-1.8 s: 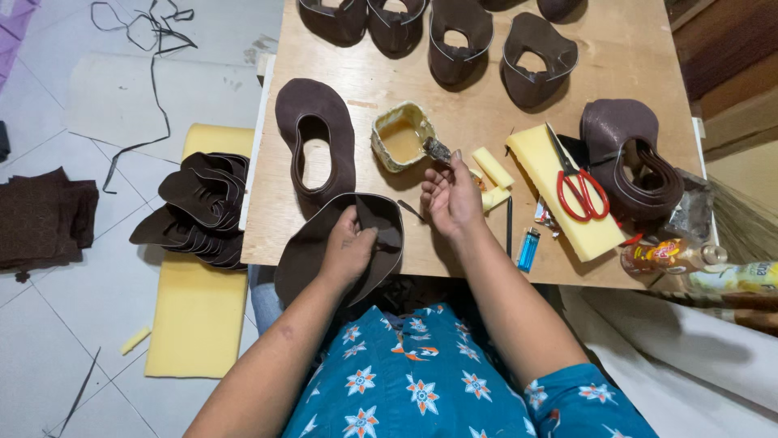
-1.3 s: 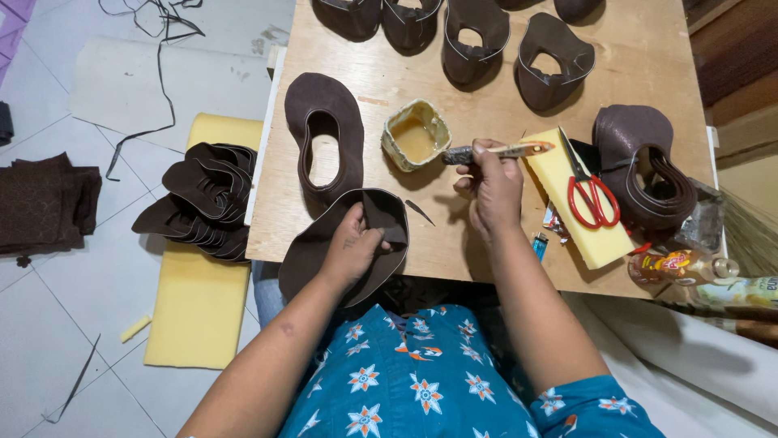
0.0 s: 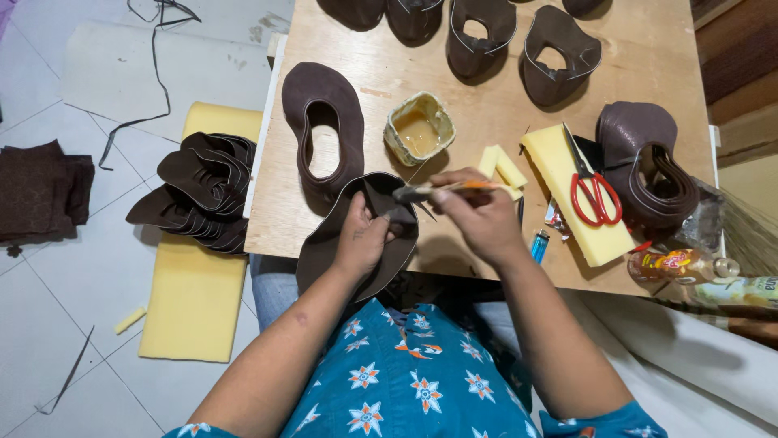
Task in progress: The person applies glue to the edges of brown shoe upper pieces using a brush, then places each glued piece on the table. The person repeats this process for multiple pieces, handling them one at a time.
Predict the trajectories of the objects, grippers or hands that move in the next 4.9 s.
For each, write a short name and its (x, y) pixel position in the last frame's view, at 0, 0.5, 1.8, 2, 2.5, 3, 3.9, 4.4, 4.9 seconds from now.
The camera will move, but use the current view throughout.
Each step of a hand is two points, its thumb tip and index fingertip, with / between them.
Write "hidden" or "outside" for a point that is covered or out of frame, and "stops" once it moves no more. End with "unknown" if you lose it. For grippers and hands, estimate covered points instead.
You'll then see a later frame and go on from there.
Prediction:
orange-handled glue brush: (445, 189) (416, 200) (446, 160) (462, 123) (461, 130) (431, 199) (402, 201) (408, 202) (420, 207)
right hand: (440, 196)/(435, 186) (407, 210)/(408, 196) (449, 159)/(444, 153) (462, 123)/(459, 116) (452, 136)/(460, 123) (434, 203)/(432, 192) (399, 215)/(397, 195) (403, 213)/(406, 198) (418, 219)/(418, 204)

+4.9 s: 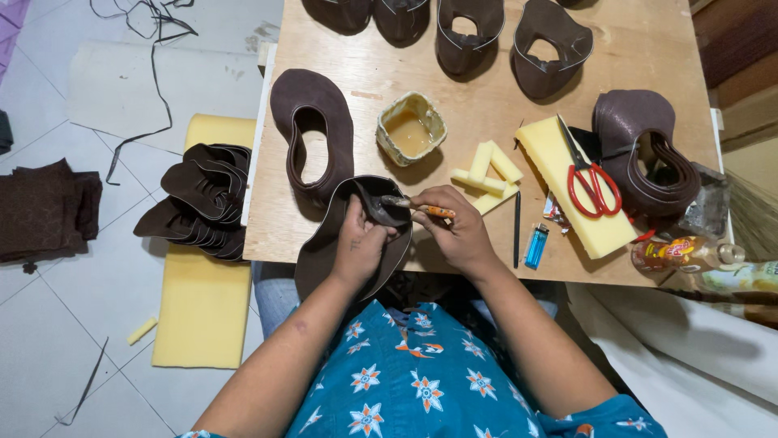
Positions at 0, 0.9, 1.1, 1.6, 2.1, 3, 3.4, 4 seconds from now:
orange-handled glue brush: (417, 207) (413, 198) (416, 196) (432, 175) (437, 108) (404, 193) (395, 202) (391, 214)
left hand: (386, 223)/(381, 190) (365, 222)/(362, 210) (366, 219)/(366, 207) (352, 218)/(347, 210) (361, 223)/(355, 213) (364, 227)/(365, 213) (361, 225)/(359, 205) (358, 226)/(357, 212)
right hand: (416, 218)/(415, 203) (416, 198)/(411, 193) (416, 196)/(410, 189) (432, 179)/(430, 171) (428, 111)/(434, 108) (394, 200)/(402, 196) (391, 211)/(394, 202) (388, 223)/(385, 212)

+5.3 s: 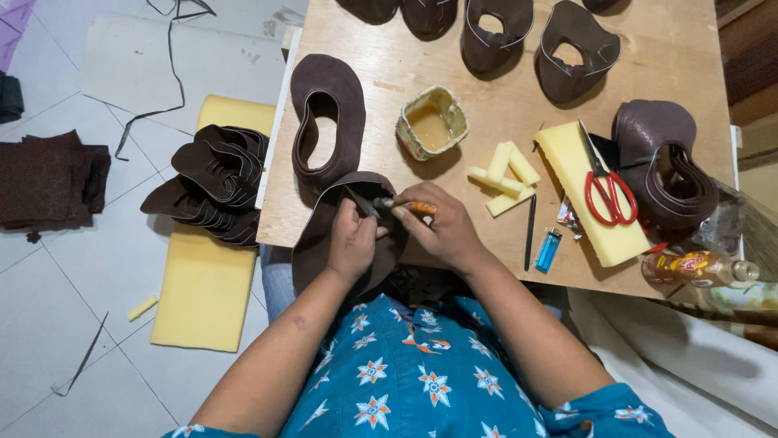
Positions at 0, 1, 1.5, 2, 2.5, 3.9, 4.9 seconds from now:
brown shoe upper: (348, 236) (345, 238) (345, 237) (345, 241) (341, 240) (355, 281) (415, 225)
orange-handled glue brush: (405, 204) (398, 203) (409, 206) (435, 200) (451, 205) (414, 165) (459, 116)
left hand: (374, 216)/(374, 205) (371, 220)/(378, 199) (378, 219)/(379, 202) (386, 232)/(393, 216) (379, 247)/(383, 208) (373, 219)/(378, 203) (361, 201)/(353, 175)
right hand: (400, 214)/(401, 205) (392, 214)/(388, 197) (406, 210)/(406, 206) (422, 211)/(420, 196) (436, 217)/(436, 213) (401, 186)/(402, 177) (450, 110)/(455, 109)

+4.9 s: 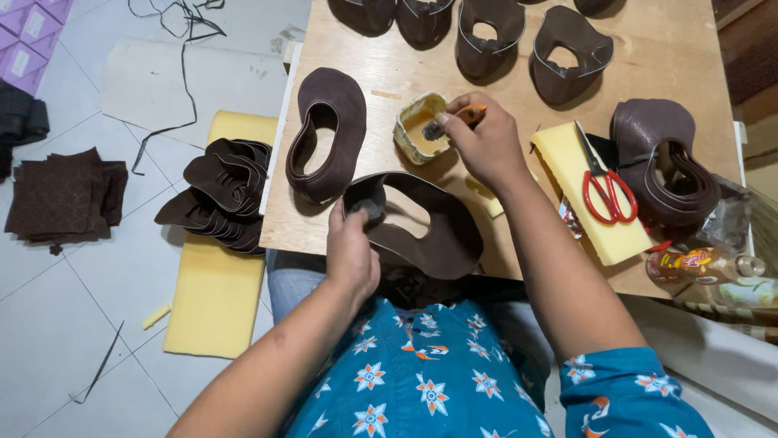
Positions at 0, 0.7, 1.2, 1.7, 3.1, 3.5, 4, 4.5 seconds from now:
brown shoe upper: (416, 229) (403, 230) (394, 239) (407, 228) (416, 253) (408, 236) (402, 242) (406, 234)
orange-handled glue brush: (455, 120) (485, 121) (409, 210) (383, 226) (452, 137) (464, 113) (424, 202) (389, 244)
left hand: (362, 206)/(354, 181) (334, 213)/(331, 213) (322, 224)/(341, 209) (329, 229)/(343, 213) (337, 233)/(361, 226) (328, 237)/(350, 219) (332, 230)/(356, 214) (334, 231)/(354, 216)
right hand: (445, 115)/(451, 114) (476, 125)/(479, 114) (422, 200)/(415, 197) (394, 218)/(385, 220) (450, 134)/(452, 129) (456, 126)/(458, 112) (441, 202)/(436, 194) (391, 249)/(393, 240)

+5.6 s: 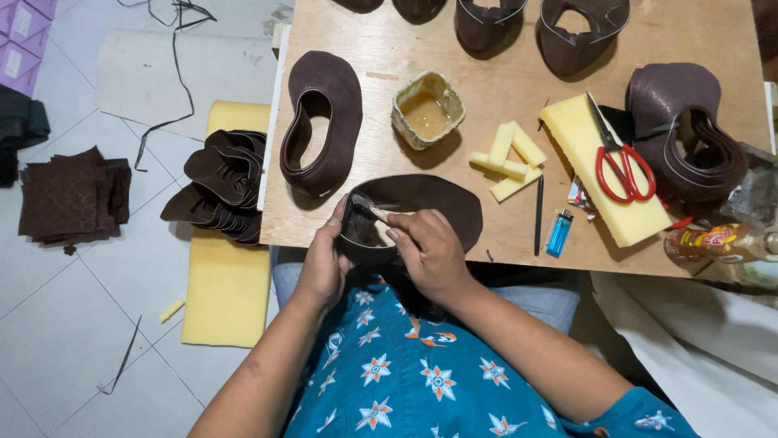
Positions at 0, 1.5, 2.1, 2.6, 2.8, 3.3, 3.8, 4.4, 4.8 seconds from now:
brown shoe upper: (408, 219) (411, 226) (404, 250) (407, 263) (402, 264) (402, 261) (405, 261) (413, 258) (395, 256)
orange-handled glue brush: (379, 214) (374, 242) (384, 243) (426, 232) (393, 238) (412, 218) (445, 107) (461, 165) (384, 225)
left hand: (334, 220)/(355, 194) (334, 224)/(360, 191) (334, 211)/(367, 201) (340, 215)/(375, 207) (340, 212)/(375, 204) (338, 211)/(369, 196) (328, 205)/(360, 200) (327, 197)/(358, 185) (324, 196)/(358, 189)
right hand: (393, 233)/(392, 221) (396, 256)/(391, 242) (398, 257)/(391, 241) (435, 251)/(435, 237) (399, 251)/(399, 237) (429, 216)/(423, 209) (435, 107)/(444, 95) (471, 161)/(468, 150) (393, 241)/(388, 219)

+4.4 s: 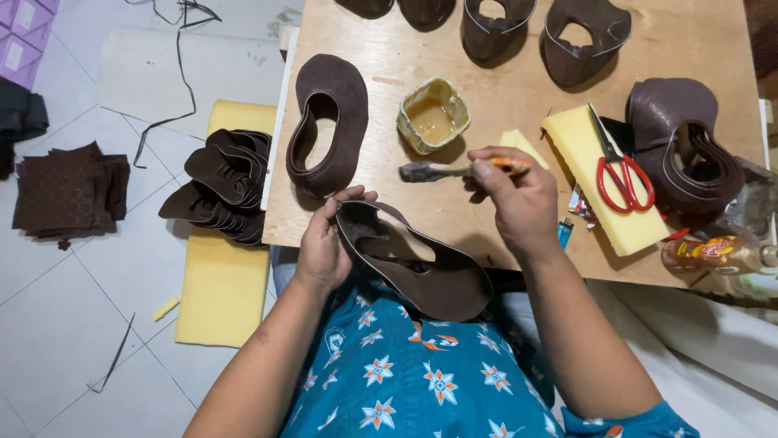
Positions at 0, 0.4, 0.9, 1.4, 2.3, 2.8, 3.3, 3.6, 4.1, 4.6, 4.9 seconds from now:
brown shoe upper: (413, 262) (396, 259) (394, 262) (396, 265) (391, 263) (392, 266) (387, 263) (387, 264) (390, 266) (392, 259) (394, 252)
orange-handled glue brush: (464, 170) (386, 228) (387, 239) (416, 243) (399, 243) (405, 242) (395, 257) (400, 245) (396, 247) (426, 236) (406, 239)
left hand: (330, 199)/(361, 188) (327, 198)/(361, 191) (330, 200)/(367, 197) (336, 201)/(372, 202) (343, 211)/(377, 201) (341, 210)/(374, 200) (324, 204)/(364, 192) (330, 205)/(369, 193) (332, 207)/(368, 195) (333, 206)/(361, 200) (340, 204)/(362, 202)
right hand: (475, 167)/(472, 155) (395, 244)/(390, 221) (400, 253)/(391, 237) (430, 256)/(423, 241) (404, 247)/(403, 236) (413, 250)/(411, 236) (409, 265)/(396, 257) (412, 265)/(405, 247) (414, 259)/(403, 246) (428, 251)/(432, 237) (408, 255)/(408, 239)

